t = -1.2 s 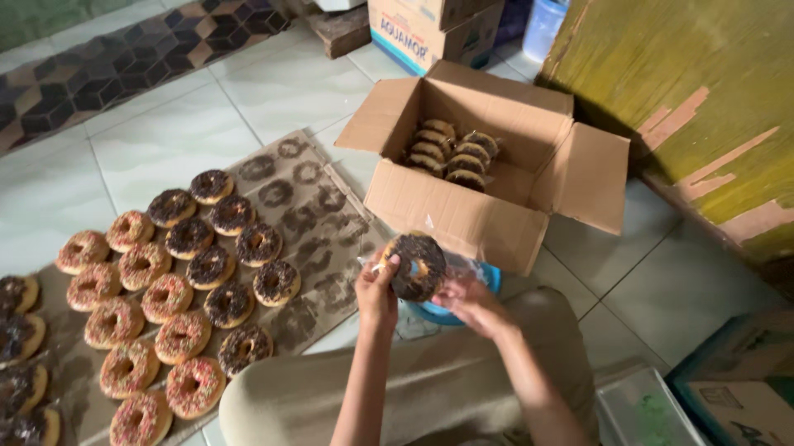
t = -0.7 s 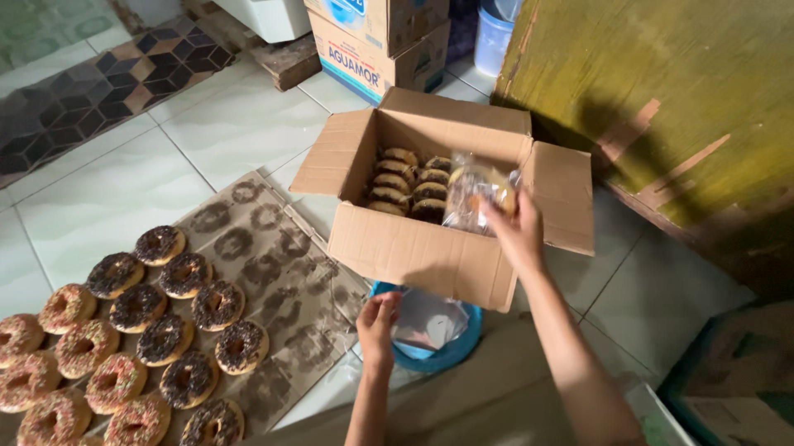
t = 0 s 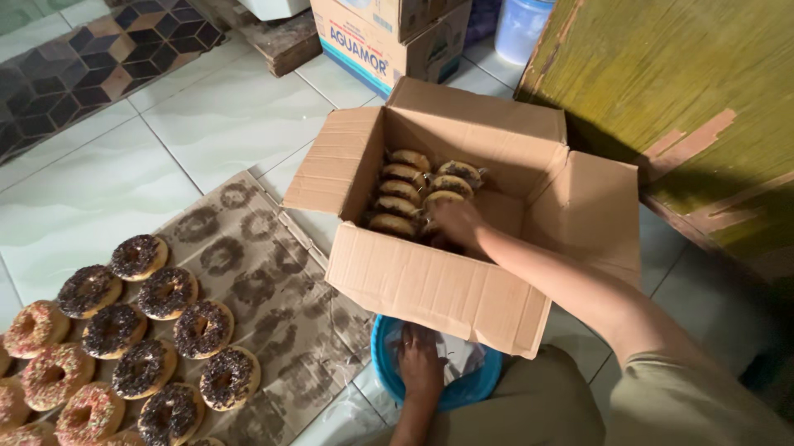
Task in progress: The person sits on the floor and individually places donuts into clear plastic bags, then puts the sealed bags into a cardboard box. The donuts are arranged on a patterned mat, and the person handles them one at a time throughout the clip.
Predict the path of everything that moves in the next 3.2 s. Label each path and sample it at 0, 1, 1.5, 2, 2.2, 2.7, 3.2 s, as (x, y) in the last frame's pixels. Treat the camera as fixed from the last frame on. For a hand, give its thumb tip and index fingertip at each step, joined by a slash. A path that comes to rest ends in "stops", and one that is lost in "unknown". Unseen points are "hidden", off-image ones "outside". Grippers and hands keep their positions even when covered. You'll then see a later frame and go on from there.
chocolate donut in clear bag: (443, 227) (457, 245) stops
empty clear plastic bag: hidden (411, 350) (351, 361) (435, 410) (425, 415) (455, 435) (446, 445)
left hand: (445, 363)/(428, 323) (378, 354)/(375, 344) (360, 384)/(355, 375) (430, 424)/(428, 424) (419, 422)/(423, 430) (445, 443)/(389, 393) (429, 410)/(434, 397)
right hand: (439, 215)/(439, 208) (479, 264)/(473, 277) (426, 427)/(410, 398) (452, 385)/(441, 370) (459, 379)/(451, 377) (464, 373)/(480, 391) (476, 411)/outside

